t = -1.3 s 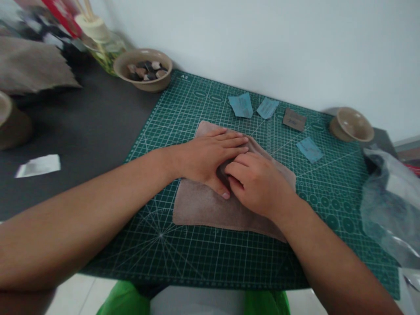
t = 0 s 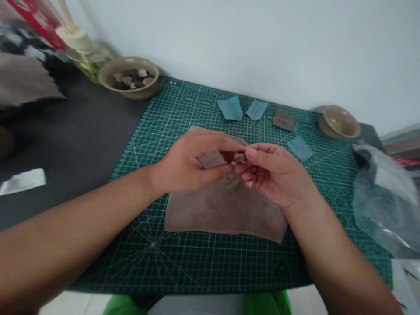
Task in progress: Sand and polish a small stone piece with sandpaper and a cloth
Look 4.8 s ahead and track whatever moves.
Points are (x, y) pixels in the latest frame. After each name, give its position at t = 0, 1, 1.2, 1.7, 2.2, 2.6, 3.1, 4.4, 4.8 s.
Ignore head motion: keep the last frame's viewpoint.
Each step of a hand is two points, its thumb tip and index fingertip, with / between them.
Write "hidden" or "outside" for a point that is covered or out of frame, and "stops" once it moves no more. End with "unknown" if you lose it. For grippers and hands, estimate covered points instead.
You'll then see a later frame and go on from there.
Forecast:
pinkish-brown polishing cloth: (224, 196) (235, 199) (235, 201) (239, 208) (240, 212) (248, 222) (244, 208) (247, 184) (249, 184)
small brown stone piece: (239, 158) (233, 167) hidden hidden hidden (242, 208) (247, 192) (240, 181) (243, 180)
left hand: (239, 172)/(251, 158) (235, 174)/(232, 176) (232, 173)/(211, 183) (233, 184)/(223, 193) (235, 186)/(220, 196) (245, 211)/(236, 210) (233, 198)/(239, 202) (245, 192)/(250, 181) (241, 188)/(244, 176)
right hand: (243, 150)/(238, 158) (240, 163)/(247, 169) (223, 179)/(241, 168) (235, 197)/(245, 181) (230, 205)/(250, 185) (260, 227)/(260, 192) (249, 217)/(265, 186) (247, 196)/(263, 171) (247, 178)/(262, 159)

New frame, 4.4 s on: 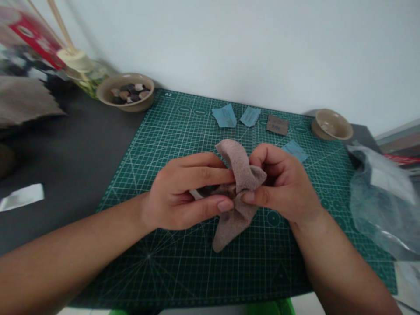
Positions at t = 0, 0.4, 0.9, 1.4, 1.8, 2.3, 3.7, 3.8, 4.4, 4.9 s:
pinkish-brown polishing cloth: (239, 192) (242, 192) (241, 188) (249, 178) (237, 180) (241, 191) (243, 185) (242, 186) (244, 179) (241, 187)
small brown stone piece: (231, 190) (235, 188) (232, 181) (228, 174) hidden hidden (231, 175) (231, 176) (228, 173) (230, 193)
left hand: (236, 201)/(240, 190) (234, 196)/(236, 184) (231, 184)/(237, 174) (229, 183)/(230, 166) (229, 181)/(225, 183) (235, 191)/(230, 185) (233, 184)/(237, 172) (234, 184)/(237, 172) (233, 184)/(233, 176) (231, 201)/(224, 197)
right hand: (238, 205)/(254, 179) (238, 186)/(253, 167) (239, 168)/(251, 155) (251, 166)/(250, 157) (224, 185)/(232, 176) (232, 183)/(243, 176) (241, 164)/(237, 164) (239, 167)/(235, 164) (229, 181)/(236, 171) (229, 202)/(233, 183)

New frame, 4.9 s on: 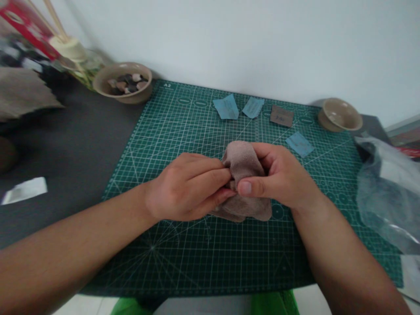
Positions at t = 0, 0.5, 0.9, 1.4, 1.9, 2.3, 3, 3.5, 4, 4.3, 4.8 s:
pinkish-brown polishing cloth: (244, 179) (241, 182) (245, 186) (247, 193) (242, 187) (244, 194) (248, 182) (241, 178) (242, 183) (244, 193) (247, 197)
small brown stone piece: (232, 186) (234, 188) (235, 191) (236, 193) hidden hidden (231, 181) hidden hidden hidden (236, 198)
left hand: (234, 194)/(227, 189) (233, 194)/(217, 197) (231, 191)/(220, 197) (233, 203)/(234, 192) (231, 198)/(226, 200) (230, 188)/(233, 181) (233, 187)/(238, 183) (236, 184)/(228, 186) (237, 189)/(224, 194) (238, 205)/(237, 199) (241, 207)/(242, 197)
right hand: (232, 194)/(235, 175) (217, 196)/(243, 180) (228, 198)/(244, 181) (244, 208)/(242, 179) (223, 211)/(235, 180) (227, 194)/(241, 173) (238, 196)/(246, 172) (230, 184)/(238, 169) (229, 193)/(239, 179) (236, 206)/(242, 187) (241, 204)/(245, 185)

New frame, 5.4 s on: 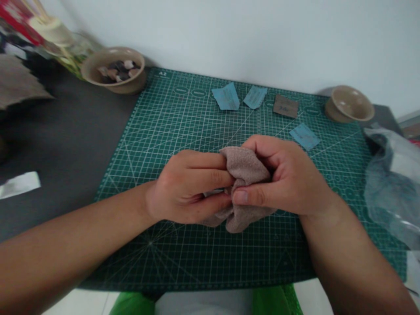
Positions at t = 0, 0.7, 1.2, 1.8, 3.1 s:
pinkish-brown polishing cloth: (243, 186) (253, 181) (250, 181) (249, 183) (247, 187)
left hand: (241, 196)/(229, 195) (241, 200)/(249, 186) (242, 194)/(238, 182) (235, 191)/(234, 193) (237, 195)/(230, 198)
right hand: (233, 200)/(244, 177) (243, 191)/(248, 165) (241, 187)/(242, 164) (245, 193)/(244, 168) (231, 193)/(240, 179)

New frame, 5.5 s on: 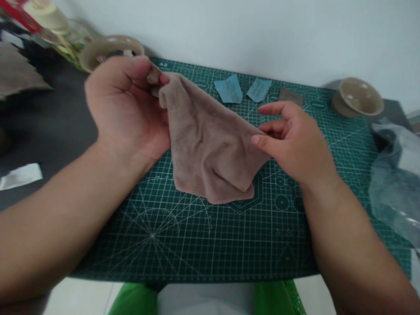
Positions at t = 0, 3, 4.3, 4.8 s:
pinkish-brown polishing cloth: (213, 144) hidden (217, 153) (217, 153)
small brown stone piece: (154, 77) hidden (217, 121) (217, 126)

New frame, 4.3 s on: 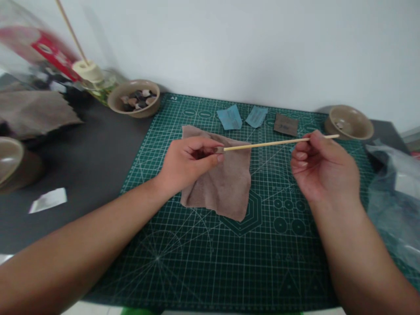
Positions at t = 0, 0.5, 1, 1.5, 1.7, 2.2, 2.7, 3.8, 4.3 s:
small brown stone piece: (220, 151) (219, 156) (220, 159) (222, 160) (222, 159) (220, 160) (221, 164) stops
thin wooden stick: (281, 143) (274, 145) (275, 148) (280, 147) (281, 147) (282, 148) (279, 150) (287, 151) (286, 150)
left hand: (223, 157)/(224, 150) (226, 162)/(227, 154) (227, 164)/(230, 155) (226, 166)/(230, 157) (225, 165)/(230, 156) (226, 165)/(230, 155) (229, 171)/(231, 157) (226, 169)/(232, 161) (226, 170)/(234, 162)
right hand: (310, 132)/(308, 139) (300, 132)/(301, 140) (301, 138)/(301, 141) (305, 136)/(306, 139) (305, 136)/(306, 140) (304, 137)/(305, 141) (300, 137)/(302, 141) (314, 130)/(318, 148) (314, 130)/(315, 148)

